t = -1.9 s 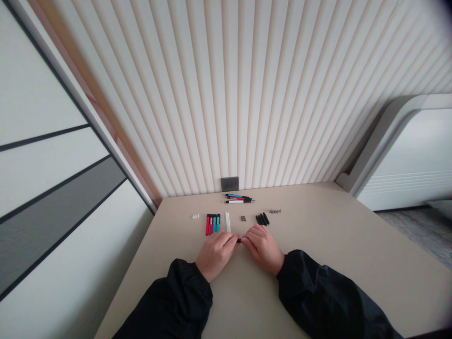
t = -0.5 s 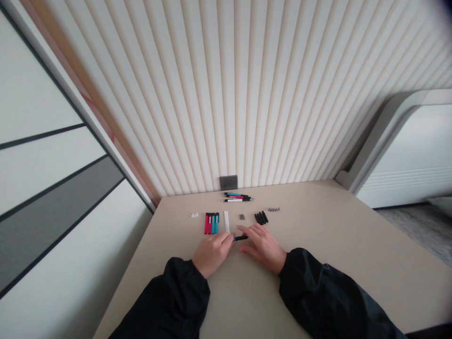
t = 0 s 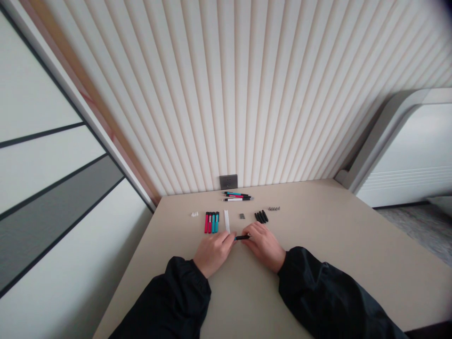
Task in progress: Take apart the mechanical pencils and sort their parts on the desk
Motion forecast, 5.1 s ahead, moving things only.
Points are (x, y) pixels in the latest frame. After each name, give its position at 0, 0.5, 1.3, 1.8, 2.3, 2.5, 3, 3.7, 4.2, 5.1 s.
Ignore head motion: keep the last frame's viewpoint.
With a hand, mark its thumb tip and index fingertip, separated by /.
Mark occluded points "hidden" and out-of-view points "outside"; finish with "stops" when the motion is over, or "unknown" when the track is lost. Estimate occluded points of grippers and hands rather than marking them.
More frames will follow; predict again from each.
black pencil grip section: (242, 237) (241, 235) (245, 229) (248, 227) (269, 212) (273, 213) (269, 217) (266, 215) stops
left hand: (233, 241)/(235, 235) (232, 240)/(236, 234) (231, 238)/(232, 235) (226, 238)/(234, 231) (223, 241)/(240, 228) (224, 241)/(239, 228) (224, 242)/(240, 230) (228, 244)/(244, 235) (226, 241)/(236, 234) (221, 237)/(231, 228)
right hand: (244, 239)/(242, 238) (246, 237)/(243, 235) (252, 230)/(247, 228) (254, 227)/(250, 226) (271, 214)/(269, 211) (274, 215)/(274, 214) (272, 222)/(270, 221) (260, 223)/(257, 221) (250, 231)/(248, 234) (247, 216)/(248, 221)

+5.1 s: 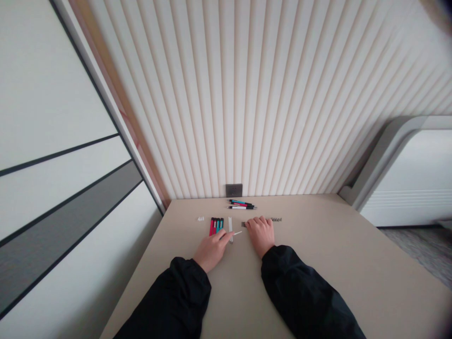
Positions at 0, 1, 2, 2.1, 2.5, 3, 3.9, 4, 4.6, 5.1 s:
blue pencil barrel: hidden hidden hidden hidden hidden hidden (226, 250) (226, 248) (206, 227) (205, 223)
thin white inner tube: (237, 234) (239, 220) (232, 226) stops
left hand: (224, 241)/(233, 233) (229, 240)/(230, 231) (233, 244)/(234, 235) (234, 244)/(235, 235) (232, 244)/(235, 238) (230, 238)/(234, 229) (222, 254)/(226, 255) (218, 253)/(222, 254) (206, 231)/(206, 235) (204, 229)/(205, 229)
right hand: (249, 223)/(250, 228) (250, 228)/(251, 234) (238, 240)/(238, 242) (237, 241)/(237, 243) (240, 232)/(238, 227) (239, 233)/(236, 227) (233, 245)/(231, 236) (235, 244)/(233, 234) (236, 254)/(228, 255) (235, 254)/(228, 254)

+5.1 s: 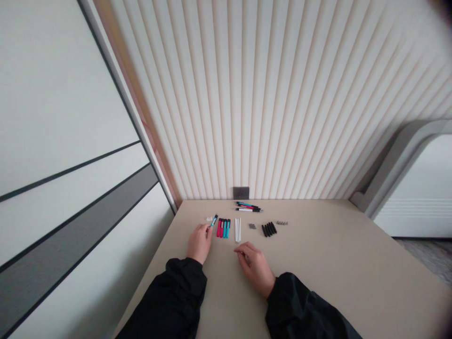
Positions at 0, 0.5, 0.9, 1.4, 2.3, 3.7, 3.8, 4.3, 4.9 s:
blue pencil barrel: (213, 222) (246, 234) (245, 232) (232, 240) hidden (217, 226) stops
white pencil barrel: (245, 210) (245, 210) (245, 210) (245, 210) (245, 210) (243, 209) (242, 209) (242, 204) (243, 224)
left hand: (212, 228)/(214, 228) (243, 237)/(245, 236) (242, 241)/(242, 236) (201, 218)/(203, 217) (205, 218)/(208, 217) (229, 239)/(232, 231) (229, 239)/(232, 230) (226, 237)/(231, 229) (241, 246)/(246, 235)
right hand: (240, 253)/(234, 252) (245, 233)/(243, 236) (249, 231)/(245, 227) (231, 234)/(231, 224) (219, 221)/(219, 221) (247, 211)/(246, 210) (247, 211)/(246, 210) (247, 208)/(246, 207) (250, 245)/(246, 244)

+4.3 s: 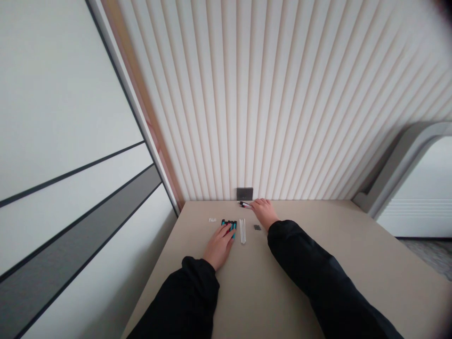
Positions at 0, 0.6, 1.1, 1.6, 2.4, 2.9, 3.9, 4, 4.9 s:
white pencil barrel: (247, 205) (250, 225) (253, 248) (250, 247) (247, 247) (247, 248) hidden hidden (247, 241)
left hand: (233, 238)/(237, 231) (250, 248)/(254, 236) (254, 252)/(252, 243) (250, 249)/(247, 249) (250, 250)/(243, 251) (250, 250)/(243, 252) (249, 246)/(250, 242) (248, 245)/(251, 241) (247, 244)/(247, 241)
right hand: (253, 209)/(251, 208) (258, 247)/(254, 246) (261, 246)/(255, 244) (263, 244)/(263, 254) (260, 248)/(259, 247) (261, 247)/(258, 250) (263, 246)/(259, 244) stops

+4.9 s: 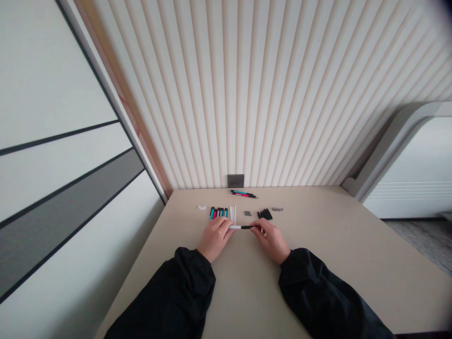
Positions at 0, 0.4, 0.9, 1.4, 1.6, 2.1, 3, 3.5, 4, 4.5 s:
white pencil barrel: (235, 227) (237, 224) (238, 230) (237, 228) (236, 226) (240, 231) (242, 239) (241, 238) (237, 231) (240, 232)
black pencil grip section: (246, 227) (250, 224) (249, 226) (248, 227) (257, 220) (258, 222) (262, 234) (261, 236) hidden hidden
thin white inner tube: hidden hidden hidden hidden (247, 223) (245, 227) (242, 230) (242, 231) (239, 223) (241, 226)
left hand: (235, 230)/(235, 227) (229, 224)/(229, 226) (234, 233)/(236, 231) (234, 231)/(236, 230) (233, 230)/(234, 230) (236, 234)/(238, 233) (238, 238)/(239, 237) (238, 237)/(240, 236) (235, 231)/(237, 229) (237, 234)/(239, 231)
right hand: (253, 229)/(251, 229) (257, 225)/(255, 224) (256, 225)/(253, 224) (255, 225)/(253, 222) (264, 217)/(262, 216) (264, 218)/(261, 218) (252, 231)/(249, 231) (252, 232)/(249, 234) (259, 213)/(259, 215) (258, 212)/(259, 215)

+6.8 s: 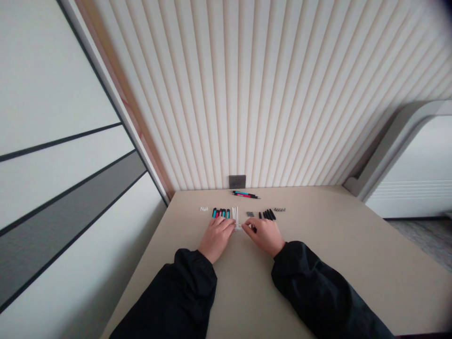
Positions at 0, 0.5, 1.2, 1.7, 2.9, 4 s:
thin white inner tube: (239, 226) (244, 214) (239, 216) stops

